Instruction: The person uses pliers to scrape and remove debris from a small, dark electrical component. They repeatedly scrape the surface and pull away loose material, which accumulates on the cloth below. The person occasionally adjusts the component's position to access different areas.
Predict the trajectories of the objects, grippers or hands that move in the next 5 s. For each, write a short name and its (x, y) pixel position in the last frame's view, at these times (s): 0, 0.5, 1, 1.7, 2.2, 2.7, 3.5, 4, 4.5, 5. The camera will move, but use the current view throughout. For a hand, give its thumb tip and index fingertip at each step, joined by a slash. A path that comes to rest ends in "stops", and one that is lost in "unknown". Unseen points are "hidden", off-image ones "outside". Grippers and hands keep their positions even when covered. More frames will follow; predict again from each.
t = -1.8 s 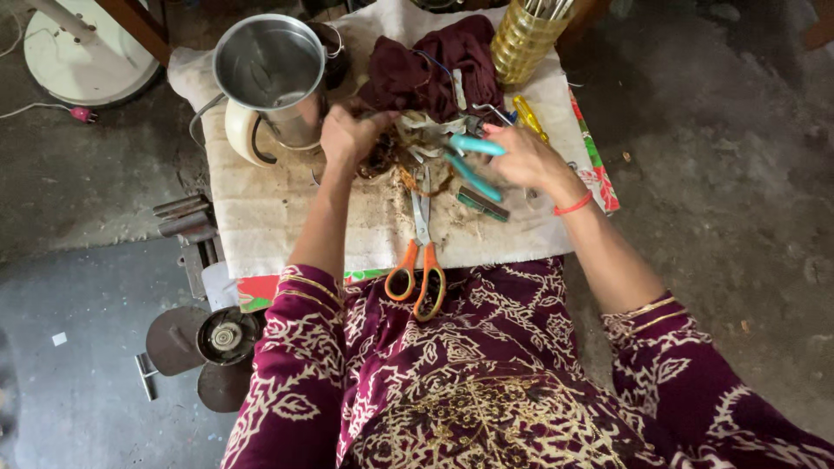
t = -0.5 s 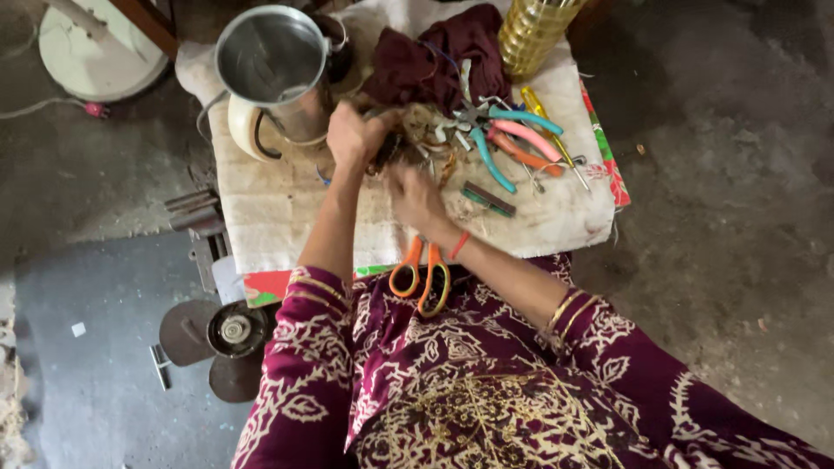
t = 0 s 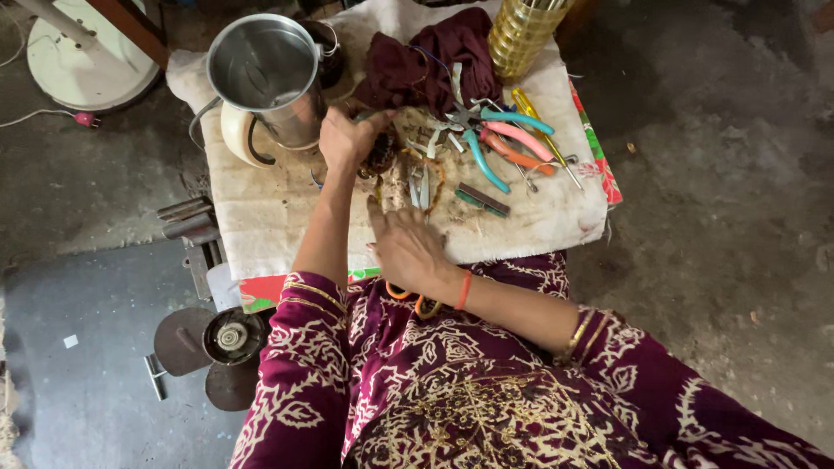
teal-handled pliers: (486, 135) (486, 135) (486, 135) (486, 135) (486, 135) (486, 135) (471, 129) (446, 151) (432, 166) (419, 166)
left hand: (391, 114)/(358, 113) (399, 123)/(365, 113) (387, 146)/(367, 130) (391, 131)/(373, 118) (393, 124)/(365, 113) (394, 120)/(352, 117) (401, 119)/(371, 110) (400, 130)/(369, 110) (405, 126)/(371, 117) (404, 122)/(372, 119)
right hand: (380, 246)/(377, 201) (424, 160)/(416, 150) (420, 182)/(418, 166) (393, 149)/(397, 148) (382, 193)/(373, 174) (430, 160)/(442, 128) (480, 167)/(485, 130) (482, 178)/(479, 165) (468, 192)/(456, 167) (437, 188)/(446, 170)

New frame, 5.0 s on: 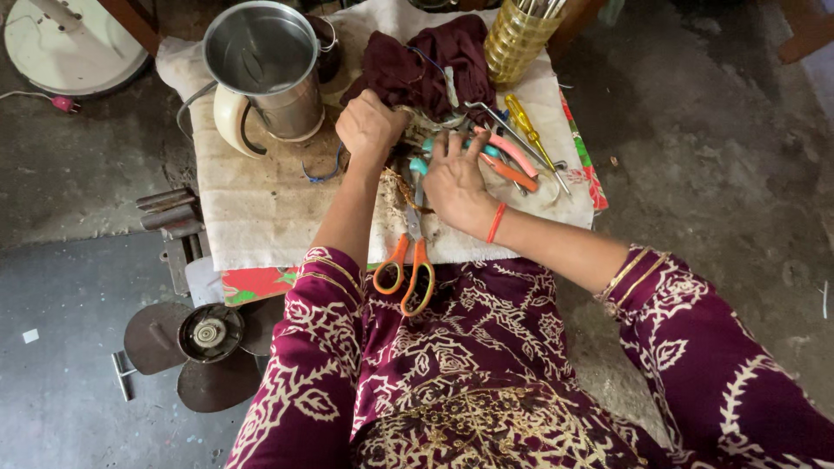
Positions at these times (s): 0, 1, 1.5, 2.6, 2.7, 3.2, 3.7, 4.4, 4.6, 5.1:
teal-handled pliers: (427, 156) (426, 156) (427, 158) (431, 160) (434, 160) (419, 155) (423, 156) (441, 169) stops
small dark electrical component with wire windings: (394, 143) (394, 143) (394, 145) (376, 140) (380, 142) (384, 141) (387, 143) (384, 147) stops
right hand: (439, 182)/(449, 165) (432, 181)/(447, 171) (444, 186)/(452, 176) (467, 196)/(460, 181) (467, 194)/(461, 171) (438, 180)/(444, 158) (433, 177)/(441, 151) (466, 185)/(469, 180) (456, 189)/(460, 182) (451, 195)/(448, 194)

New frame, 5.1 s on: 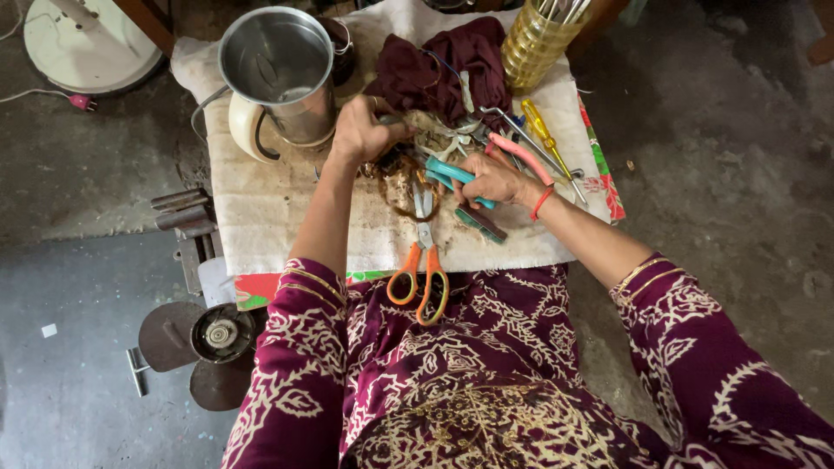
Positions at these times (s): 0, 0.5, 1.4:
teal-handled pliers: (448, 175) (435, 166) (426, 163)
right hand: (460, 199)/(457, 199) (454, 196)/(454, 170) (429, 184)/(444, 168)

